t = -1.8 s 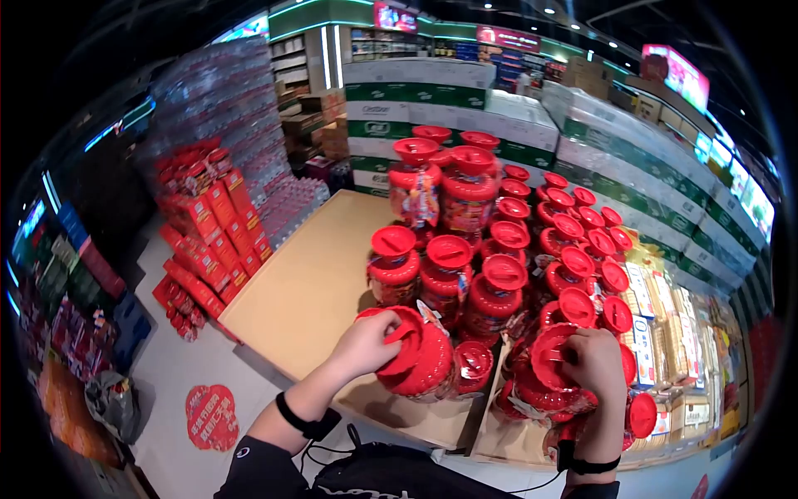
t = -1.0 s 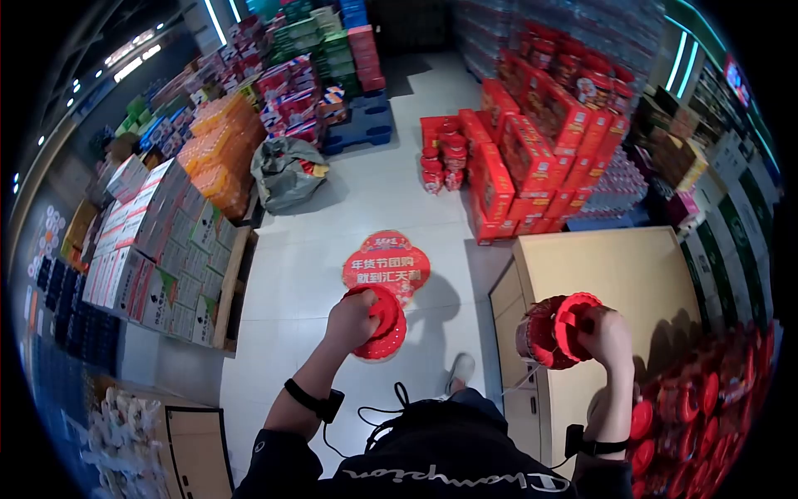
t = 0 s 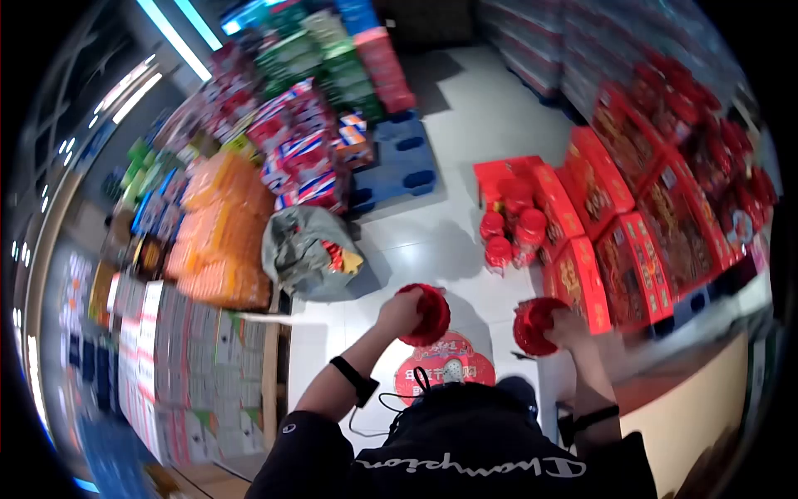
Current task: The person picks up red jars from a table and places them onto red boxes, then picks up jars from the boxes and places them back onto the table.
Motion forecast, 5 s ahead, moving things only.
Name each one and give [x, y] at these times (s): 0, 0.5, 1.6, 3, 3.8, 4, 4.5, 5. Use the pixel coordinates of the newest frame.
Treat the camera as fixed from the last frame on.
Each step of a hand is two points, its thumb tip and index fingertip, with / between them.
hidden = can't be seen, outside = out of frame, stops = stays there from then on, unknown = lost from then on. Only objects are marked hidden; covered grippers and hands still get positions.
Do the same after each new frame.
large red jar: [423, 314] [470, 193] [493, 203] [498, 197] [507, 215] stops
large red jar: [540, 326] [517, 273] [492, 258] [497, 243] stops
left hand: [420, 311]/[421, 299] [461, 201]/[463, 193] [488, 204]/[491, 203] [490, 197]/[496, 193] [501, 231]/[511, 231] [508, 287]/[519, 290] [557, 440]/[566, 438] outside
right hand: [546, 330]/[554, 318] [520, 249]/[524, 253] [497, 227]/[499, 232] [504, 214]/[510, 222] [434, 171]/[371, 125] [390, 282]/[385, 251] [376, 440]/[376, 437] outside

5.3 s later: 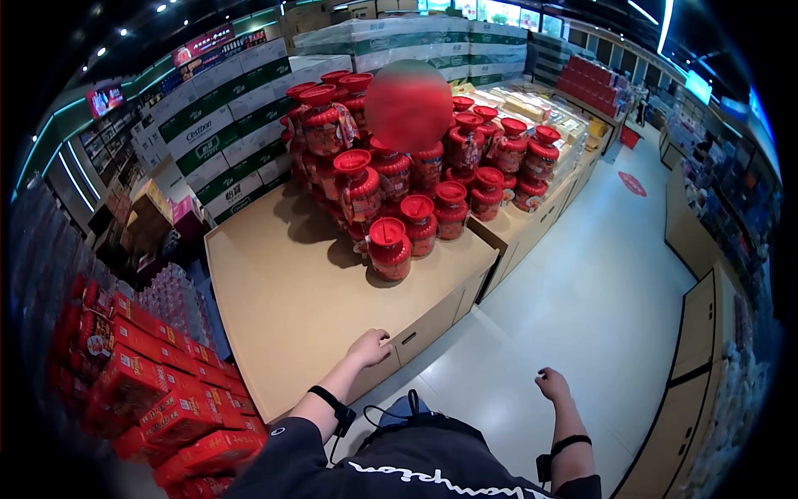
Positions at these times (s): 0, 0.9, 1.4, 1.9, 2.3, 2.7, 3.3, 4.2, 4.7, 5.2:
small red jar: [389, 248] [390, 237] [391, 232] [394, 221] [394, 221] [396, 218] [397, 224] [394, 254] [379, 397] outside
small red jar: [418, 225] [418, 225] [418, 225] [419, 224] [422, 222] [423, 221] [431, 227] [430, 229] [397, 259] [287, 421]
small red jar: [450, 210] [450, 202] [448, 209] [458, 220] [459, 217] [461, 214] [463, 211] [466, 195] hidden hidden
left hand: [389, 348]/[385, 337] [402, 230]/[392, 229] [402, 221]/[390, 221] [419, 207]/[414, 205] [421, 205]/[410, 203] [418, 205]/[392, 210] [435, 213]/[424, 213] [389, 251]/[381, 258] [372, 391]/[367, 402] outside
right hand: [535, 382]/[540, 375] [459, 198]/[457, 193] [450, 195]/[449, 192] [456, 204]/[457, 203] [455, 202]/[456, 202] [456, 203]/[457, 202] [459, 198]/[462, 199] [429, 208]/[427, 215] [388, 244]/[385, 252] [270, 411]/[274, 417]

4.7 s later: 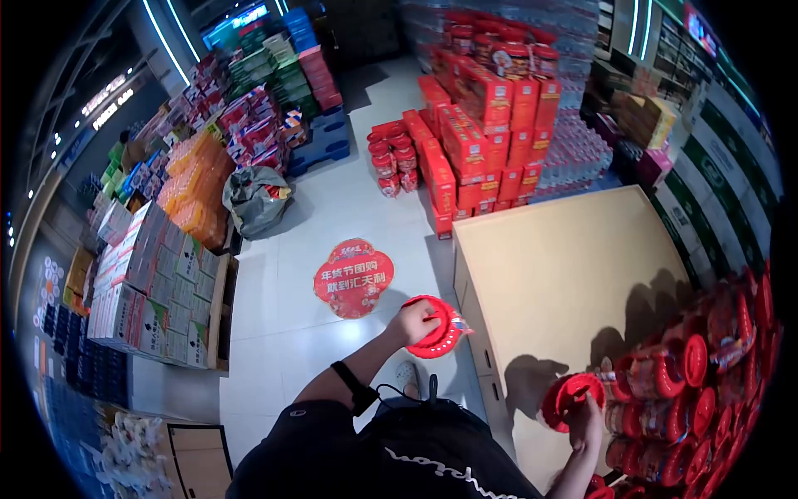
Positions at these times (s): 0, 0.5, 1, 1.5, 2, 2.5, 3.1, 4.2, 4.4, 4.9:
small red jar: [430, 327] [318, 259] [330, 197] [358, 173] [381, 183] [393, 195] stops
small red jar: [572, 402] [436, 235] [396, 180] [405, 175] [411, 175] [415, 188] stops
left hand: [439, 322]/[431, 314] [321, 244]/[318, 243] [330, 181]/[328, 183] [359, 158]/[360, 161] [380, 174]/[383, 172] [394, 178]/[397, 179] [380, 180]/[382, 181] [343, 159]/[342, 162] [360, 168]/[362, 168] [394, 252]/[405, 257]
right hand: [590, 393]/[583, 388] [443, 217]/[438, 221] [391, 163]/[391, 166] [397, 164]/[402, 168] [402, 167]/[409, 171] [407, 179]/[414, 183] [407, 186]/[411, 188] [382, 240]/[387, 245] [346, 255]/[354, 266] [310, 326]/[317, 340]

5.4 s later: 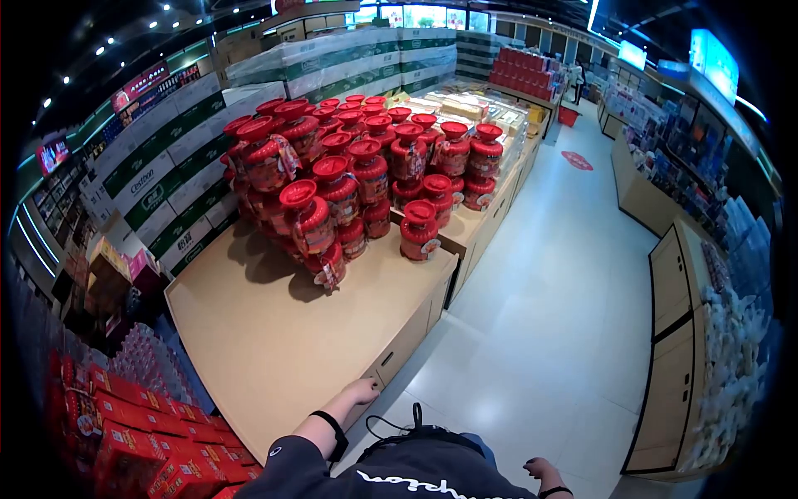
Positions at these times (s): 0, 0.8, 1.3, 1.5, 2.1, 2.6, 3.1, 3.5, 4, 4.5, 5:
small red jar: [419, 231] [419, 231] [418, 227] [416, 230] [416, 234] [429, 260] [531, 418] [543, 477] outside outside outside
small red jar: [436, 201] [436, 201] [434, 197] [431, 204] [432, 208] [442, 201] [430, 309] [412, 413] outside outside outside
left hand: [378, 394]/[374, 385] [433, 228]/[429, 226] [429, 198]/[424, 199] [430, 201]/[421, 199] [421, 210]/[407, 214] [436, 239]/[428, 246] [537, 409]/[537, 420] [548, 483]/[548, 491] outside outside outside
right hand: [521, 467]/[524, 466] [490, 229]/[487, 227] [451, 183]/[445, 181] [438, 184]/[432, 185] [435, 186]/[432, 183] [444, 185]/[441, 179] [442, 292]/[431, 291] [416, 422]/[400, 418] outside outside outside

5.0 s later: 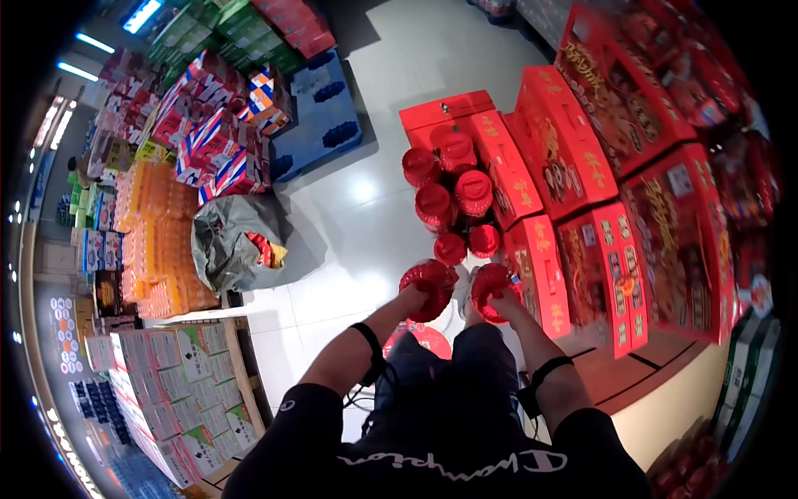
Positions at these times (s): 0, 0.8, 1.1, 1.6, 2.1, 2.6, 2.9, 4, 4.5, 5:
small red jar: [428, 288] [450, 256] [449, 254] [449, 247] stops
small red jar: [494, 292] [491, 241] stops
left hand: [425, 296]/[430, 288] [450, 244]/[447, 241] [450, 241]/[445, 242] [451, 236]/[444, 238] [431, 242]/[428, 236] [508, 456]/[518, 446] outside outside unknown
right hand: [487, 297]/[492, 285] [485, 238]/[493, 227] [483, 243]/[496, 224] [493, 278]/[500, 271] [492, 399]/[500, 399] outside outside outside unknown

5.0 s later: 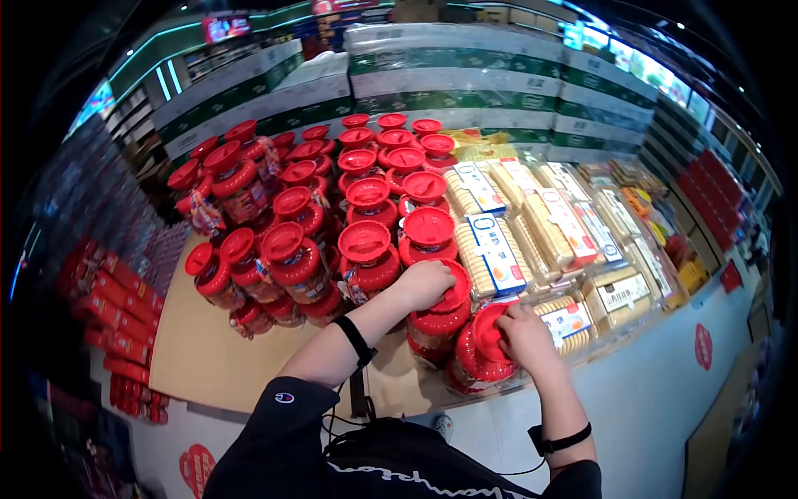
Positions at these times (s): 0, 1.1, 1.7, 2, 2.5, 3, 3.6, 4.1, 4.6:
large red jar: [440, 299] outside outside outside [92, 449] [87, 402] [99, 379] stops
large red jar: [487, 346] [255, 442] [162, 428] [128, 413] [111, 400] [111, 386] [114, 383] stops
left hand: [441, 292]/[445, 287] outside outside [112, 495]/[114, 498] [78, 440]/[78, 442] [75, 395]/[75, 395] [88, 373]/[88, 372] stops
right hand: [504, 337]/[503, 327] [214, 461]/[208, 453] [131, 432]/[129, 427] [104, 413]/[103, 408] [88, 394]/[89, 390] [93, 382]/[96, 377] [98, 372]/[97, 373] stops

